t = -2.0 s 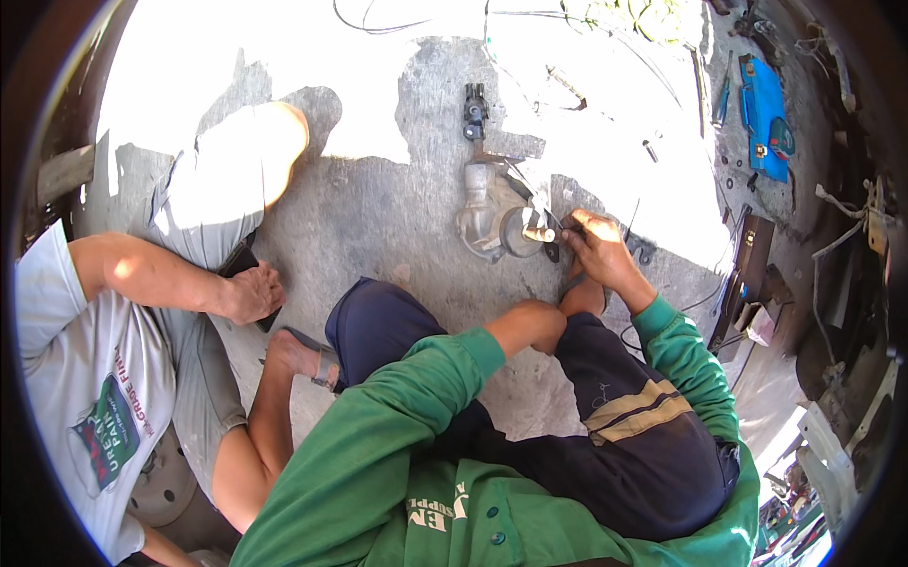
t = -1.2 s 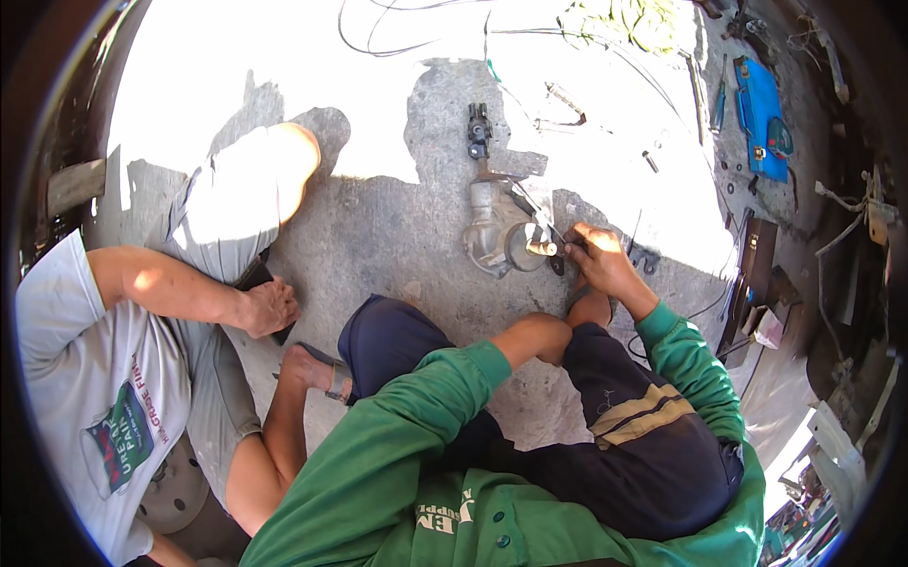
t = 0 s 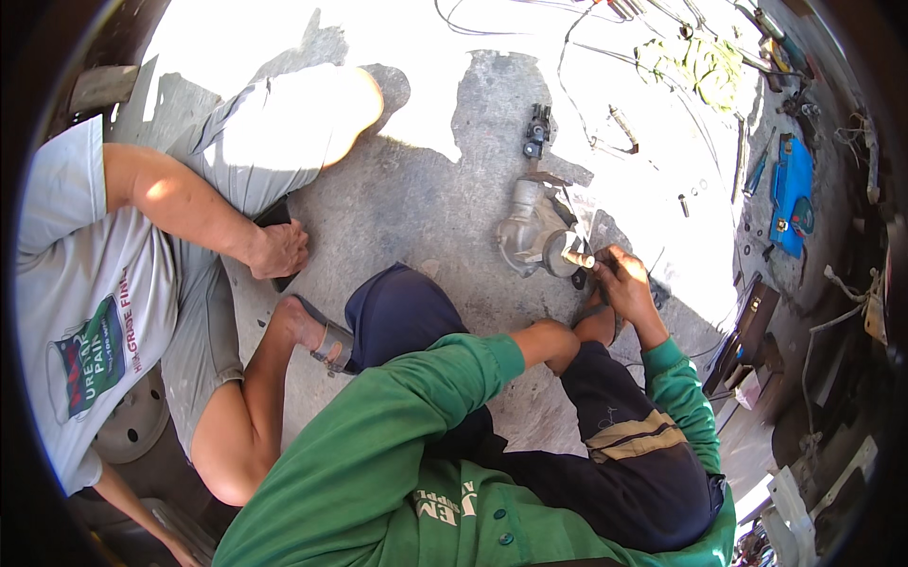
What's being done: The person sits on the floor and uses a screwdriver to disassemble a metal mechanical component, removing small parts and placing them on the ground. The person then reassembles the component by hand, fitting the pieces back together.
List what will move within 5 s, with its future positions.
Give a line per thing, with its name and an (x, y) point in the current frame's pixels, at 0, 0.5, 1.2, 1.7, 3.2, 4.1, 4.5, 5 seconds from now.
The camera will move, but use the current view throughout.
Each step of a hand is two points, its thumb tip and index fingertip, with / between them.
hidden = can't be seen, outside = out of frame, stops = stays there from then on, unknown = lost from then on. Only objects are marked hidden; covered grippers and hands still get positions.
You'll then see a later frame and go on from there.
black and yellow screwdriver: (596, 261) (596, 258) (667, 288) (624, 261) (608, 244) (670, 289) (735, 395) (764, 172)
left hand: (552, 372)/(551, 362) (554, 372)/(552, 362) (556, 370)/(555, 363) (555, 369)/(553, 362) (555, 369)/(550, 361) (553, 374)/(550, 369) (561, 386)/(564, 377) (577, 406)/(576, 396)
right hand: (599, 265)/(601, 261) (600, 265)/(604, 260) (662, 310)/(656, 279) (616, 271)/(615, 253) (596, 255)/(604, 239) (636, 295)/(651, 276) (698, 462)/(752, 390) (751, 183)/(747, 158)

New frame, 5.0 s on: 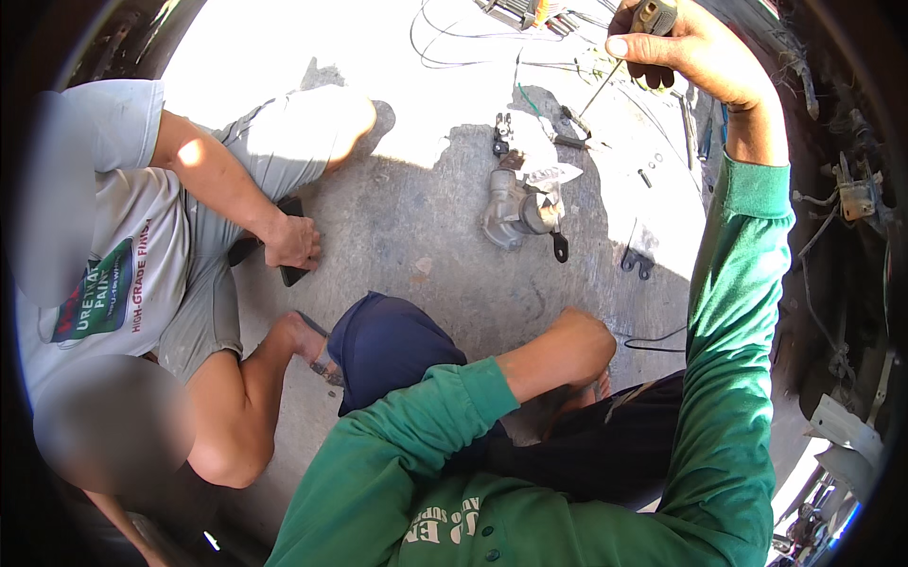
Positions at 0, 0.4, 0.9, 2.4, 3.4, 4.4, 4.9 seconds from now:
black and yellow screwdriver: (631, 45) (665, 50) hidden (625, 140) (599, 243) (588, 233) (589, 236)
left hand: (585, 368)/(581, 360) (516, 390)/(501, 331) (433, 323)/(425, 312) (473, 335)/(451, 295) (469, 338)/(451, 296) unknown
right hand: (620, 50)/(622, 48) (596, 51)/(598, 50) (630, 80)/(631, 73) (576, 157)/(586, 147) (576, 256)/(573, 238) (568, 245)/(566, 232) (568, 246)/(563, 235)

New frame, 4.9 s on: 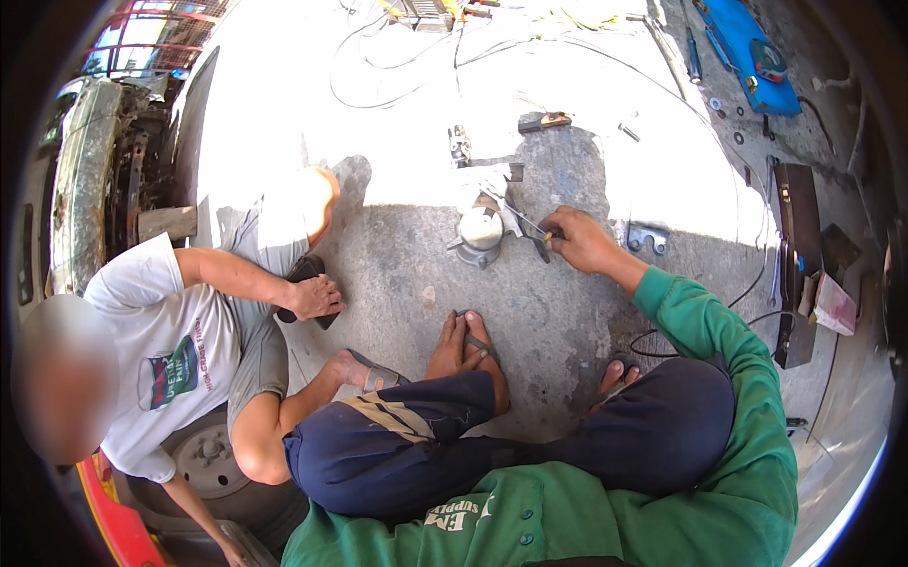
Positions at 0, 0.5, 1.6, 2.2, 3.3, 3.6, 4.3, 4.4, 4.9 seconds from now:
black and yellow screwdriver: (543, 234) (543, 233) (546, 232) hidden (741, 232) stops
notched metal bracket plate: (647, 232) (647, 232) (647, 232) (660, 226) (533, 179) (510, 192) (503, 183) (503, 183) (511, 201)
left hand: (484, 353)/(460, 315) (484, 352)/(460, 316) (485, 352)/(462, 315) (493, 331)/(484, 298) (470, 341)/(465, 321) (459, 355)/(456, 337) (456, 355)/(455, 340) (457, 356)/(456, 341) (462, 361)/(461, 343)
right hand: (552, 242)/(546, 231) (551, 242)/(545, 230) (551, 241)/(546, 229) (676, 237)/(693, 229) (564, 192)/(563, 198) (536, 204)/(537, 207) (526, 197)/(516, 202) (527, 196)/(516, 203) (540, 206)/(536, 215)

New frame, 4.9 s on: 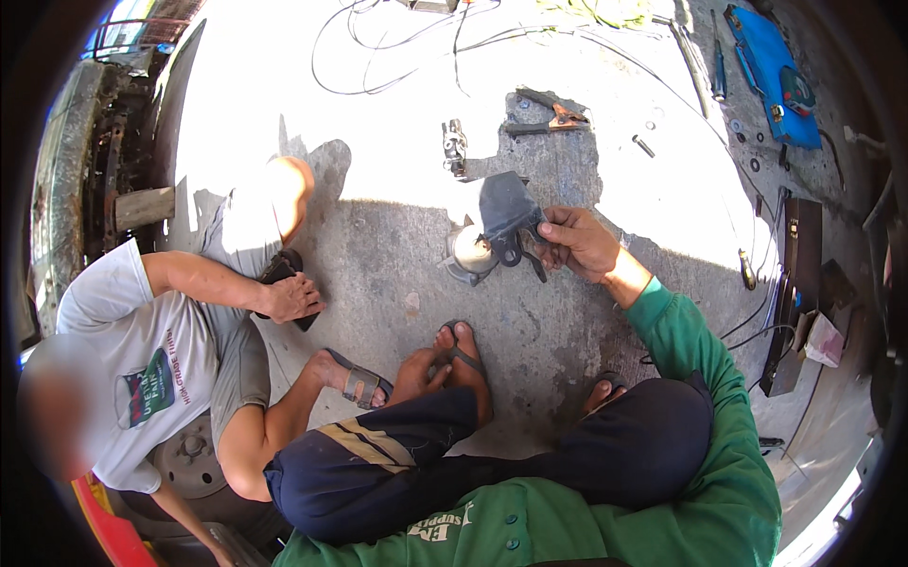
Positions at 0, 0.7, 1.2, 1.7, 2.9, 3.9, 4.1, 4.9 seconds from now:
notched metal bracket plate: (508, 211) (553, 170) (533, 142) (491, 146) (480, 212) stops
left hand: (446, 372)/(445, 353) (449, 369)/(444, 357) (426, 328)/(427, 310) (423, 224)/(436, 208) (465, 254)/(445, 257) (458, 255)/(444, 261) (459, 252)/(445, 260) (456, 250)/(448, 255)
right hand: (542, 223)/(536, 232) (570, 208)/(567, 219) (548, 184)/(546, 195) (504, 148)/(519, 166) (511, 243)/(529, 244) (511, 244)/(518, 249) (511, 238)/(518, 245) (507, 240)/(512, 246)

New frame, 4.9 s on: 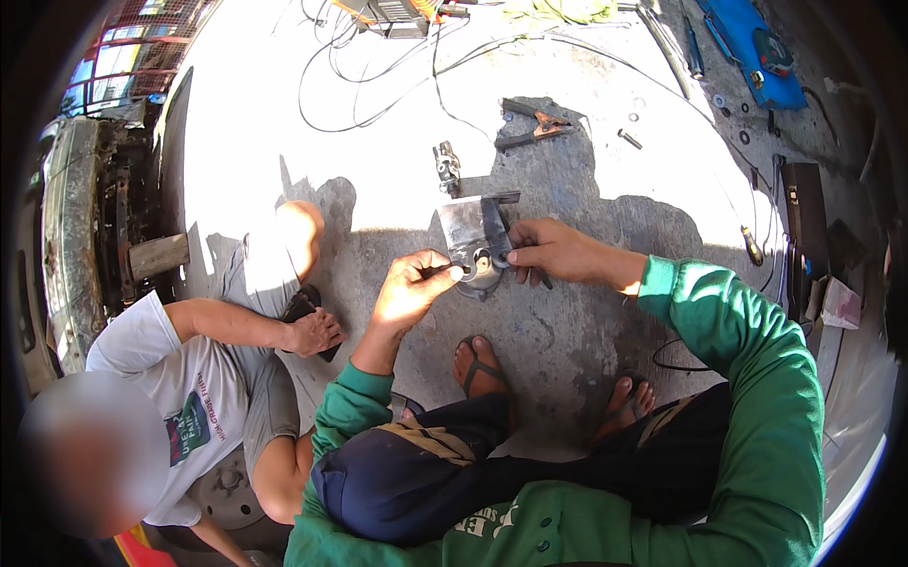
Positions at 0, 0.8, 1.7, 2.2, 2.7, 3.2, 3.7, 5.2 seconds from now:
notched metal bracket plate: (474, 231) (476, 229) (482, 218) (492, 226) (500, 228) (484, 227) (484, 226) (487, 235)
left hand: (460, 269)/(454, 275) (479, 264)/(467, 278) (489, 245)/(486, 259) (496, 252)/(479, 268) (496, 260)/(481, 270) (476, 241)/(462, 259) (477, 241)/(469, 255) (475, 247)/(468, 252)
right hand: (508, 254)/(513, 259) (512, 260)/(512, 258) (492, 269)/(518, 279) (505, 282)/(521, 288) (498, 285)/(518, 291) (499, 286)/(516, 282) (500, 283)/(517, 279) (512, 300)/(530, 288)

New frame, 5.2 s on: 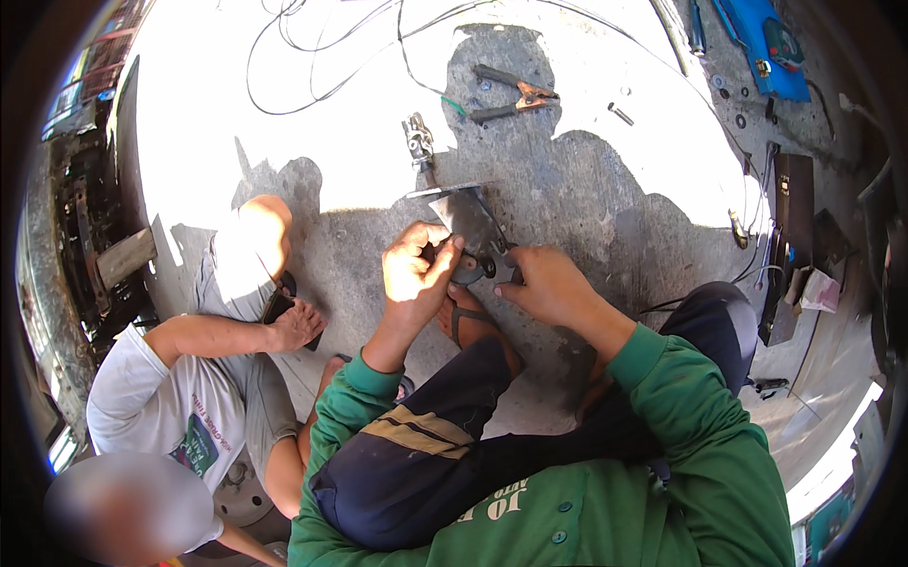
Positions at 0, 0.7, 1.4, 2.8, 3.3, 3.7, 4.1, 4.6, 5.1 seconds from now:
notched metal bracket plate: (470, 224) (475, 224) (476, 222) (498, 214) (477, 221) (469, 219) (473, 219) stops
left hand: (458, 241)/(452, 246) (441, 246)/(440, 245) (462, 242)/(453, 245) (439, 240)/(423, 241) (480, 244)/(471, 248) (466, 230)/(457, 251) (460, 231)/(457, 244) (456, 231)/(453, 244) (448, 225)/(442, 237)
right hand: (498, 289)/(516, 274) (489, 279)/(504, 269) (490, 276)/(502, 266) (524, 253)/(526, 260) (513, 274)/(518, 258) (494, 282)/(507, 256) (482, 284)/(500, 268) stops

